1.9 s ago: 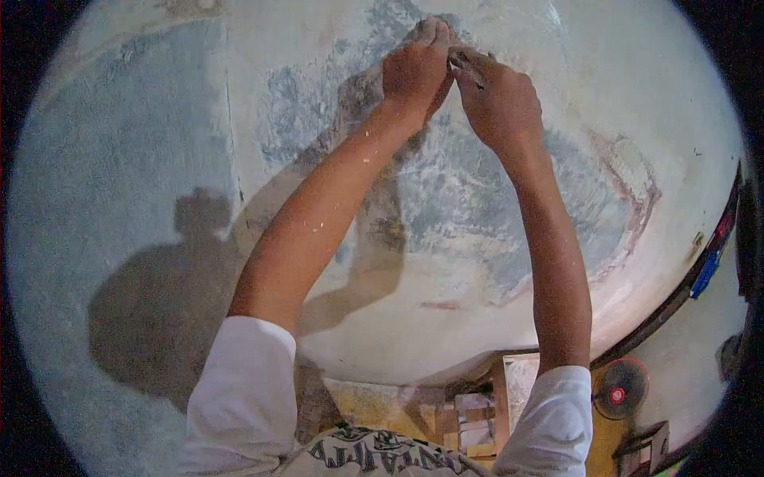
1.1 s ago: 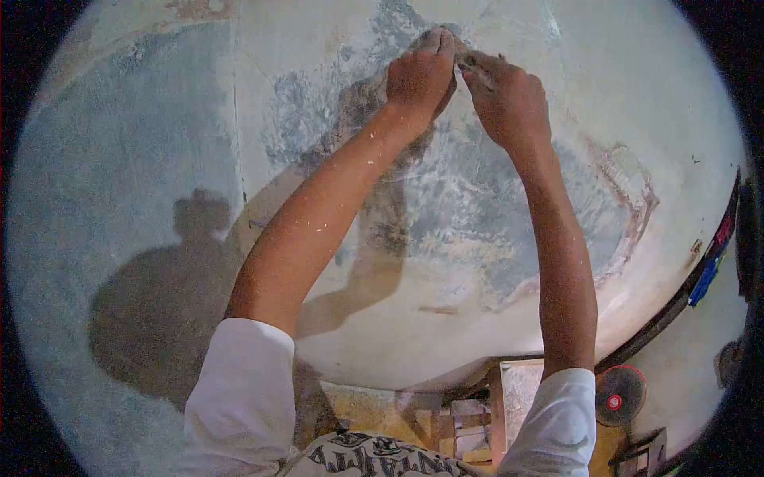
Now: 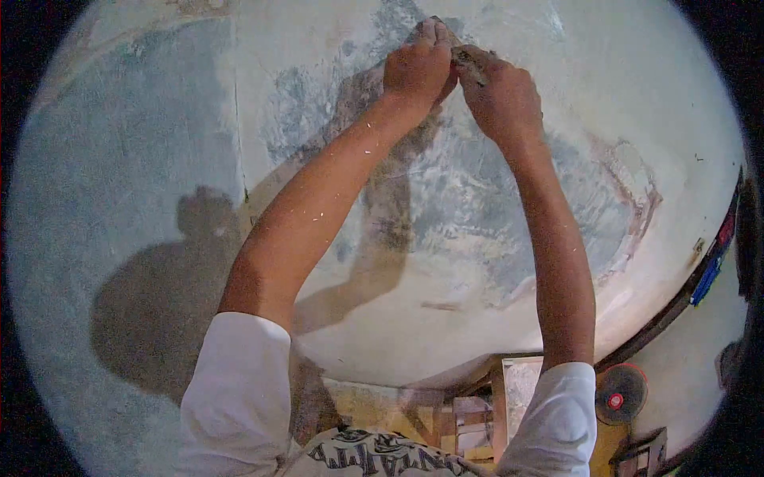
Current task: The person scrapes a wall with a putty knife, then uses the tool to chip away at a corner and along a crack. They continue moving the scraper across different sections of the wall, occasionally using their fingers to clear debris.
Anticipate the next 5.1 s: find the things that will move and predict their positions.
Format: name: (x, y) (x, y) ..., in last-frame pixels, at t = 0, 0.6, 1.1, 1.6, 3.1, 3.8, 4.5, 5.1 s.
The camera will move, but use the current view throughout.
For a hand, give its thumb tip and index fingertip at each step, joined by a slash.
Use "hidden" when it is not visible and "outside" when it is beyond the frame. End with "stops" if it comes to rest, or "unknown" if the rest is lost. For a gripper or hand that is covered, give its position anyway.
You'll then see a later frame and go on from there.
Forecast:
putty knife with worn handle: (458, 55) (459, 55) (459, 59) (458, 52) (456, 53) (456, 52) (452, 47) (441, 39)
left hand: (441, 59)/(435, 26) (442, 61)/(435, 28) (439, 62)/(437, 31) (440, 57)/(435, 27) (442, 59)/(440, 42) (442, 61)/(439, 35) (436, 59)/(435, 29) (429, 50)/(425, 24)
right hand: (464, 72)/(471, 62) (466, 77)/(463, 50) (469, 83)/(463, 57) (461, 70)/(462, 46) (462, 72)/(464, 56) (459, 64)/(461, 50) (455, 62)/(457, 47) (445, 53)/(452, 52)

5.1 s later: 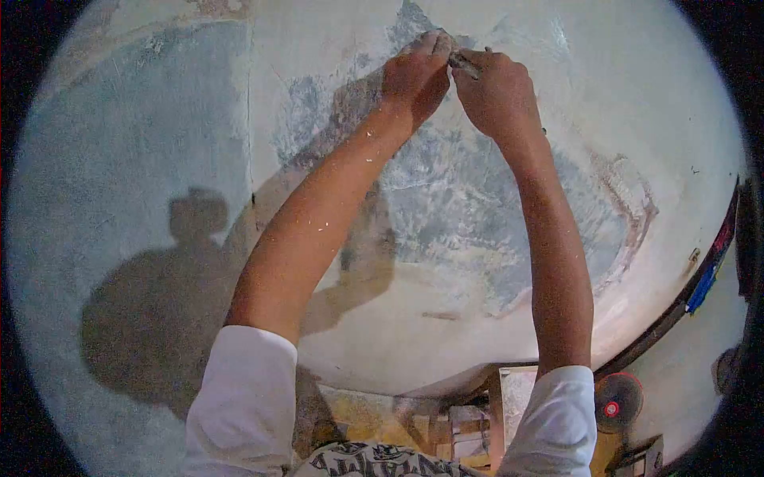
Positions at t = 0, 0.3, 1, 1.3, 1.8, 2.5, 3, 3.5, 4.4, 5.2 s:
putty knife with worn handle: (455, 57) (457, 65) (460, 60) (458, 49) (458, 68) (456, 71) (458, 61) (463, 72) stops
left hand: (442, 67)/(440, 41) (443, 68)/(446, 41) (438, 66)/(441, 37) (439, 61)/(441, 35) (442, 73)/(447, 48) (435, 76)/(445, 42) (440, 69)/(443, 38) (448, 72)/(450, 40) (460, 79)/(461, 52) (448, 74)/(454, 40)
right hand: (460, 72)/(465, 71) (458, 76)/(461, 60) (459, 68)/(465, 60) (455, 59)/(463, 49) (460, 78)/(464, 65) (463, 84)/(464, 73) (461, 71)/(465, 62) (470, 85)/(473, 74) (478, 91)/(481, 80) (477, 83)/(477, 68)

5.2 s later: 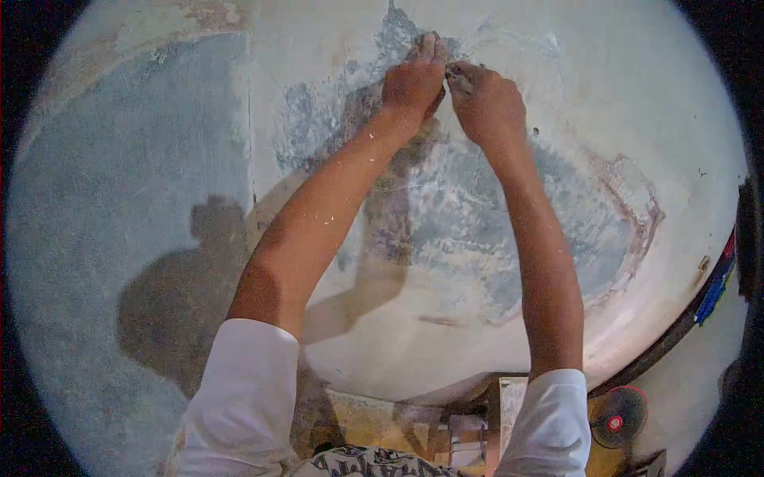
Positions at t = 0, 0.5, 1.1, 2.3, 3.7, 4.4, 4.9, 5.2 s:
putty knife with worn handle: (451, 72) (453, 75) (443, 69) (446, 67) (445, 67) (439, 62) (441, 70) (438, 73)
left hand: (433, 76)/(437, 42) (435, 79)/(440, 48) (438, 70)/(434, 42) (437, 66)/(433, 43) (429, 66)/(427, 44) (427, 61)/(428, 39) (424, 65)/(426, 41) (421, 67)/(427, 44)
right hand: (456, 82)/(457, 67) (457, 92)/(460, 76) (455, 90)/(454, 66) (449, 89)/(453, 65) (449, 83)/(449, 61) (445, 79)/(446, 57) (444, 87)/(445, 63) (443, 94)/(444, 67)

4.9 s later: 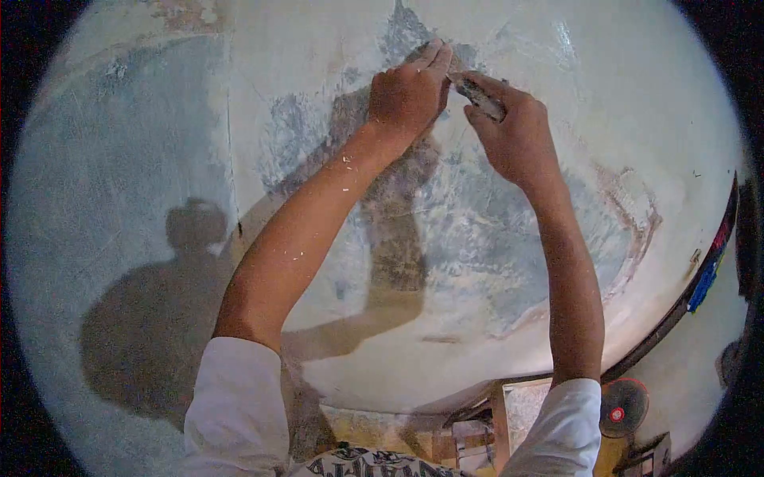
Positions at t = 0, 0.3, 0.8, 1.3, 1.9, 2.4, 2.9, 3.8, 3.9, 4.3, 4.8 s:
putty knife with worn handle: (461, 83) (457, 87) (487, 147) (497, 141) (462, 109) (463, 104) (469, 101) (460, 94) (459, 96) (460, 78) (455, 83)
left hand: (437, 75)/(440, 47) (435, 78)/(441, 51) (453, 152)/(473, 156) (485, 154)/(473, 171) (452, 59)/(462, 77) (456, 61)/(451, 74) (465, 93)/(455, 82) (459, 77)/(442, 72) (456, 80)/(437, 70) (452, 83)/(441, 64) (442, 65)/(431, 57)
right hand: (471, 105)/(470, 76) (467, 113)/(467, 81) (496, 182)/(501, 144) (506, 175)/(510, 137) (459, 153)/(470, 96) (462, 129)/(470, 93) (473, 123)/(477, 91) (464, 113)/(467, 82) (464, 116)/(467, 84) (467, 109)/(465, 73) (461, 106)/(457, 76)

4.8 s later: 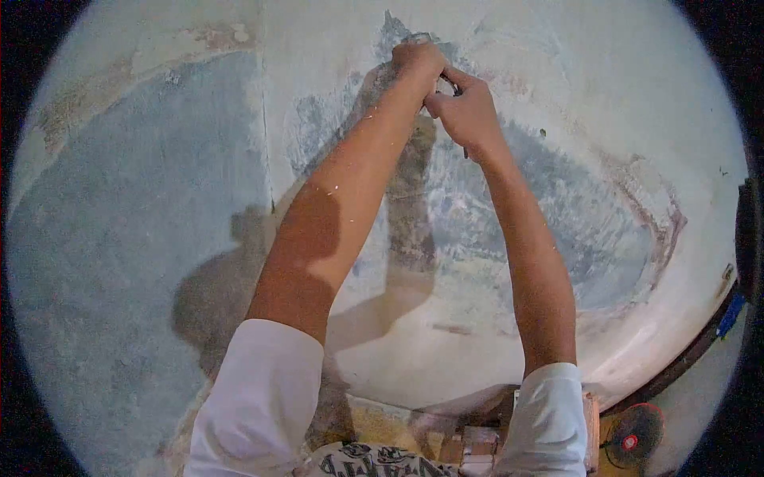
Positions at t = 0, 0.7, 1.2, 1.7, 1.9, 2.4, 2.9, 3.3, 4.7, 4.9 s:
putty knife with worn handle: (439, 78) (440, 75) (438, 81) (440, 75) (440, 72) (442, 128) (441, 234) (408, 287) (419, 60) (418, 56)
left hand: (434, 63)/(426, 57) (433, 82)/(432, 59) (435, 73)/(426, 62) (435, 74)/(428, 65) (437, 71)/(429, 57) (438, 79)/(457, 103) (436, 193)/(452, 209) (409, 271)/(425, 269) (416, 84)/(429, 56) (416, 80)/(426, 59)
right hand: (430, 94)/(431, 70) (433, 94)/(435, 68) (429, 98)/(431, 67) (434, 95)/(434, 63) (432, 92)/(434, 62) (433, 173)/(442, 117) (426, 287)/(459, 236) (384, 332)/(421, 292) (427, 80)/(426, 82) (434, 70)/(437, 59)

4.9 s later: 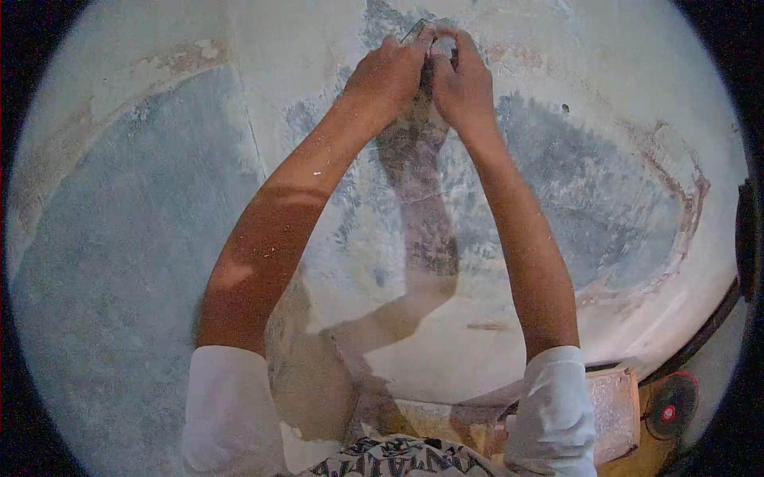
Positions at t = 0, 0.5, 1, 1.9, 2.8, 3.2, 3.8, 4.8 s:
putty knife with worn handle: (413, 37) (422, 40) (417, 40) (424, 32) (423, 27) (421, 28) (417, 10) (448, 6)
left hand: (415, 65)/(422, 39) (421, 60)/(419, 55) (415, 63)/(416, 54) (429, 56)/(425, 52) (433, 54)/(430, 52) (426, 56)/(424, 52) (424, 40)/(423, 37) (450, 17)/(442, 16)
right hand: (435, 50)/(436, 37) (431, 59)/(432, 35) (426, 60)/(429, 29) (436, 49)/(430, 28) (437, 38)/(428, 20) (435, 42)/(426, 23) (430, 21)/(422, 7) (464, 20)/(455, 2)

